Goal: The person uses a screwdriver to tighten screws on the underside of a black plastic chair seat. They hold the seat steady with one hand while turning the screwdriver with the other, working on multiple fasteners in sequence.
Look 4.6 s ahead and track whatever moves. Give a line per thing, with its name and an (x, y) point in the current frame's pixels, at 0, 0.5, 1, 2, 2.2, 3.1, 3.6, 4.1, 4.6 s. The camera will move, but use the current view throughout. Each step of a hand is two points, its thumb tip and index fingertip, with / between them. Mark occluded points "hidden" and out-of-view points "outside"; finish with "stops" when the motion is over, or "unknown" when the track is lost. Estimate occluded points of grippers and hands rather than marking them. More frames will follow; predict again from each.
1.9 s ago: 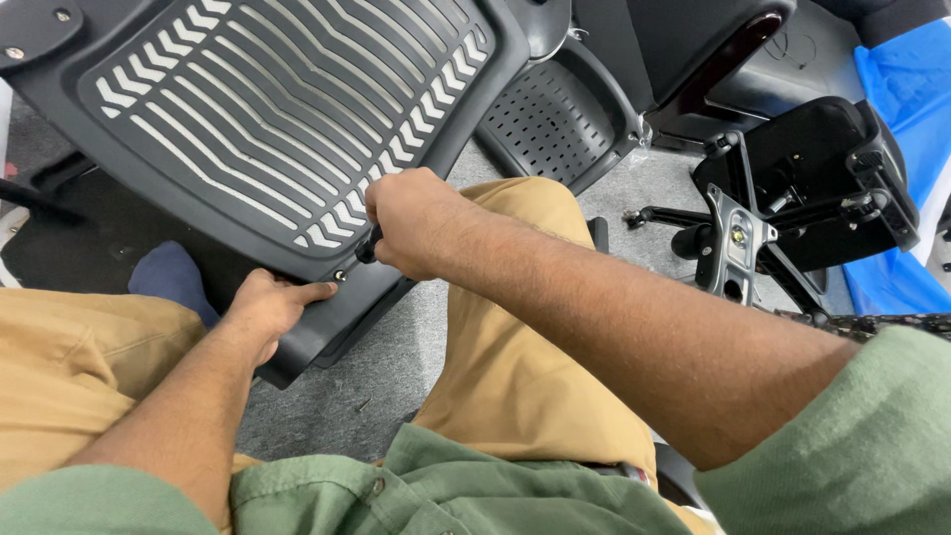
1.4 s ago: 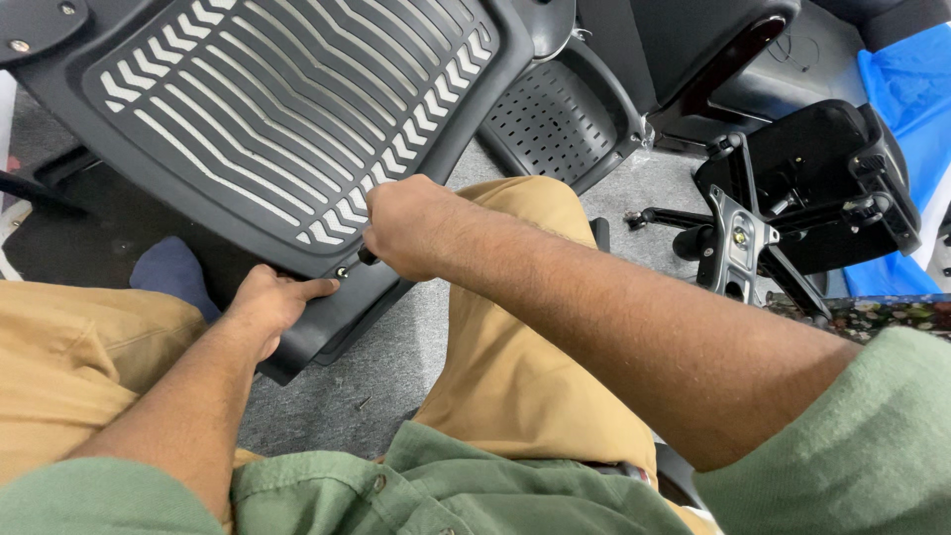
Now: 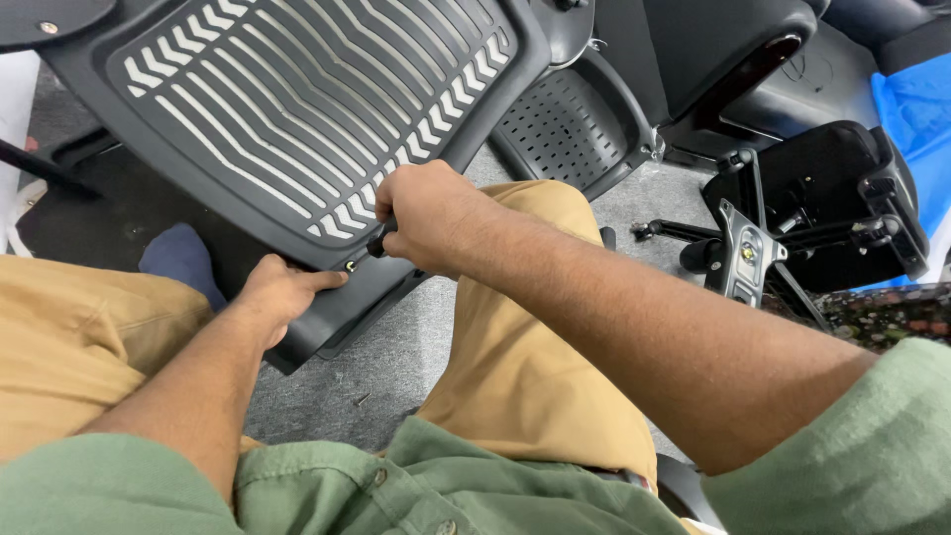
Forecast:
left hand: (344, 279)/(320, 273) (346, 279)/(336, 273) (347, 282)/(335, 273) (349, 283)/(337, 267) stops
right hand: (391, 249)/(388, 222) (383, 218)/(397, 217) (402, 240)/(431, 236) (399, 211)/(441, 235) (400, 237)/(432, 217) (394, 212)/(460, 247) (402, 229)/(443, 232) (397, 231)/(432, 212) (408, 245)/(428, 215)

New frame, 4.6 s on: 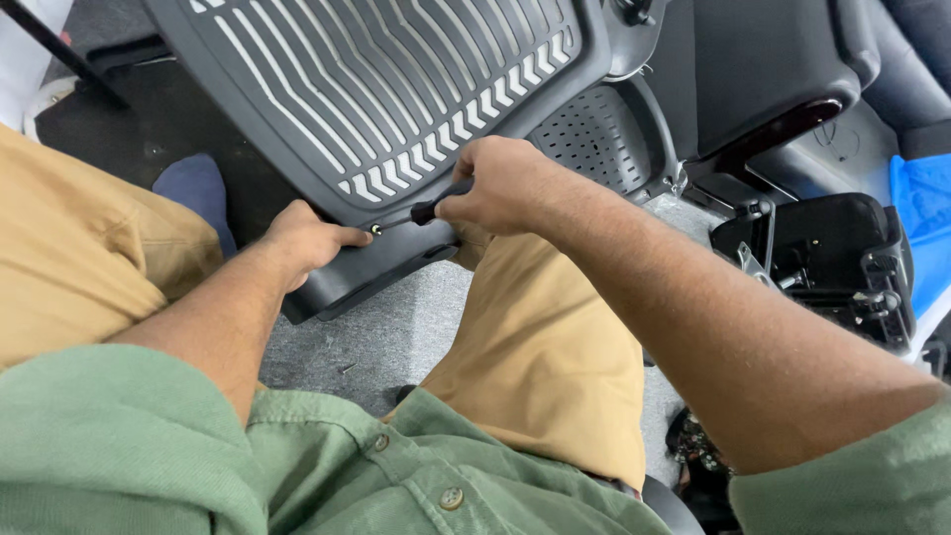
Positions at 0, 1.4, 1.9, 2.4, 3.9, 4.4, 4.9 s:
right hand: (445, 213)/(468, 189) (436, 191)/(462, 192) (413, 171)/(452, 197) (423, 195)/(461, 189) (428, 184)/(463, 196) (437, 220)/(469, 197) (435, 219)/(468, 202)

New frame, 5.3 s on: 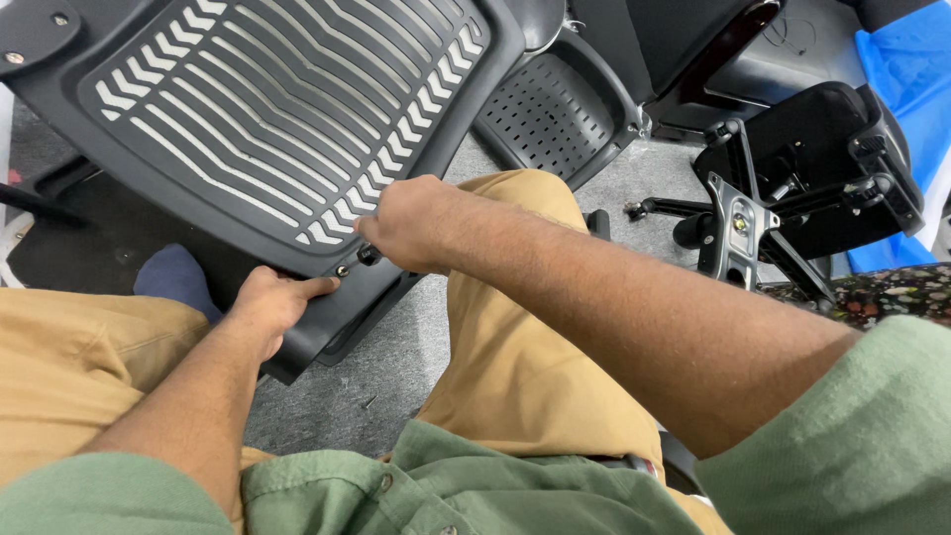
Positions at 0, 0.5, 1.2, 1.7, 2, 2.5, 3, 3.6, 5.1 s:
right hand: (357, 227)/(400, 232) (372, 250)/(396, 218) (372, 243)/(408, 220) (388, 254)/(401, 216) (359, 224)/(404, 225) (385, 260)/(389, 216) (390, 262)/(428, 240) (381, 255)/(422, 237) (398, 248)/(404, 217)

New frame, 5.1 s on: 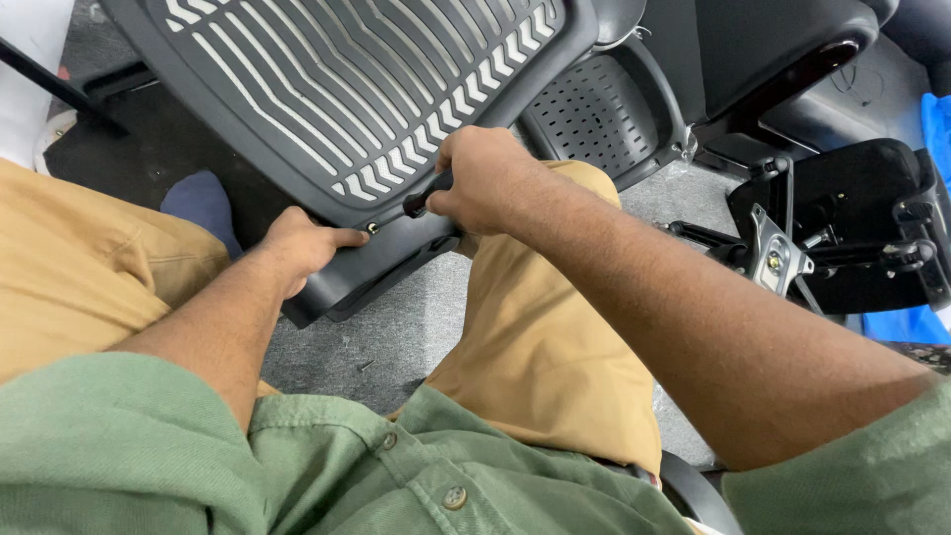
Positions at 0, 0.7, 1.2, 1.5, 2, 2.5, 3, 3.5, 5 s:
right hand: (441, 208)/(451, 180) (451, 195)/(455, 188) (434, 182)/(483, 226) (424, 201)/(470, 188) (436, 190)/(481, 230) (438, 190)/(478, 217) (432, 215)/(467, 203) (426, 208)/(461, 184) (426, 206)/(462, 215)

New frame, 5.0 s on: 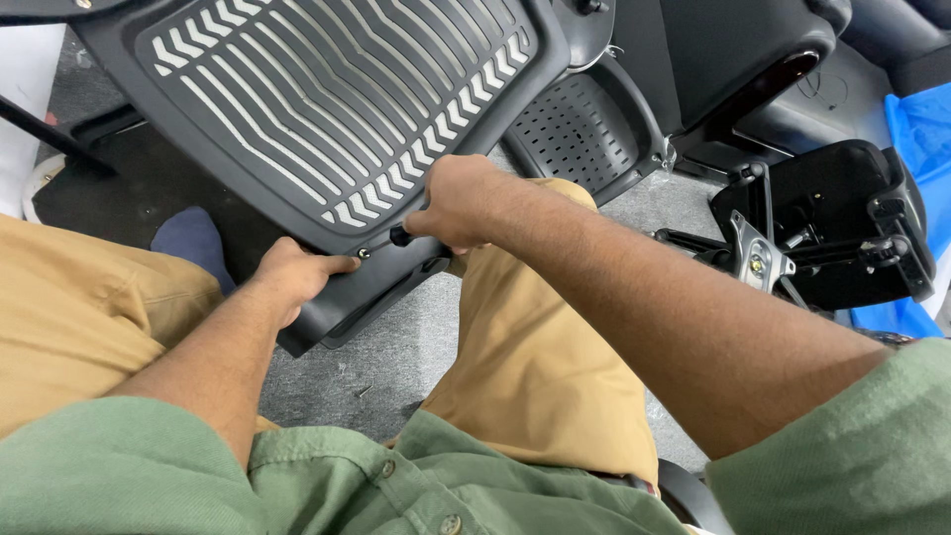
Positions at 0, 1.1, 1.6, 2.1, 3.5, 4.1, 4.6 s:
right hand: (411, 230)/(447, 237) (414, 229)/(437, 217) (420, 210)/(465, 240) (425, 224)/(470, 247) (425, 217)/(474, 234) (418, 217)/(446, 196) (426, 212)/(460, 219)

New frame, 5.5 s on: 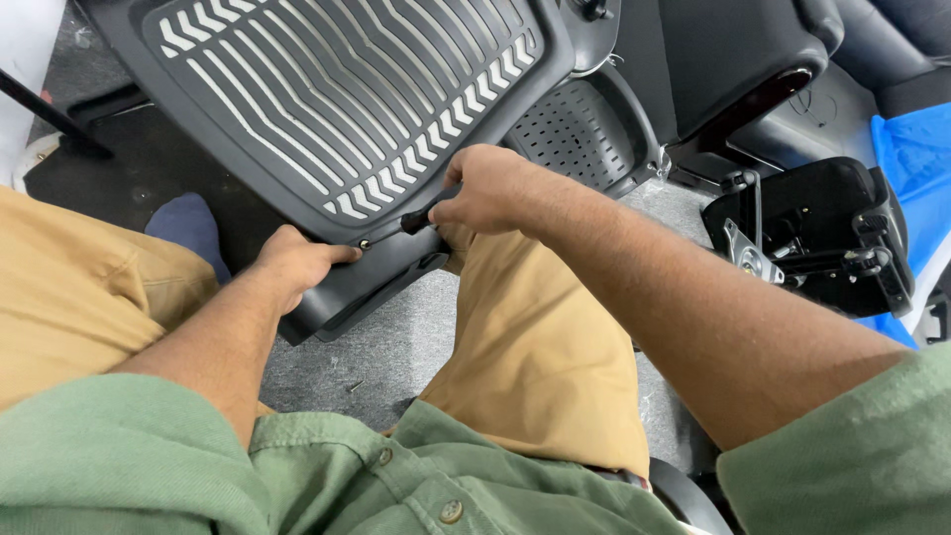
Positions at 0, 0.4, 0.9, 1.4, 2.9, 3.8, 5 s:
right hand: (418, 215)/(440, 188) (429, 219)/(456, 217) (429, 221)/(457, 210) (426, 212)/(462, 223) (420, 228)/(459, 202) (424, 204)/(457, 227) (426, 206)/(460, 215)

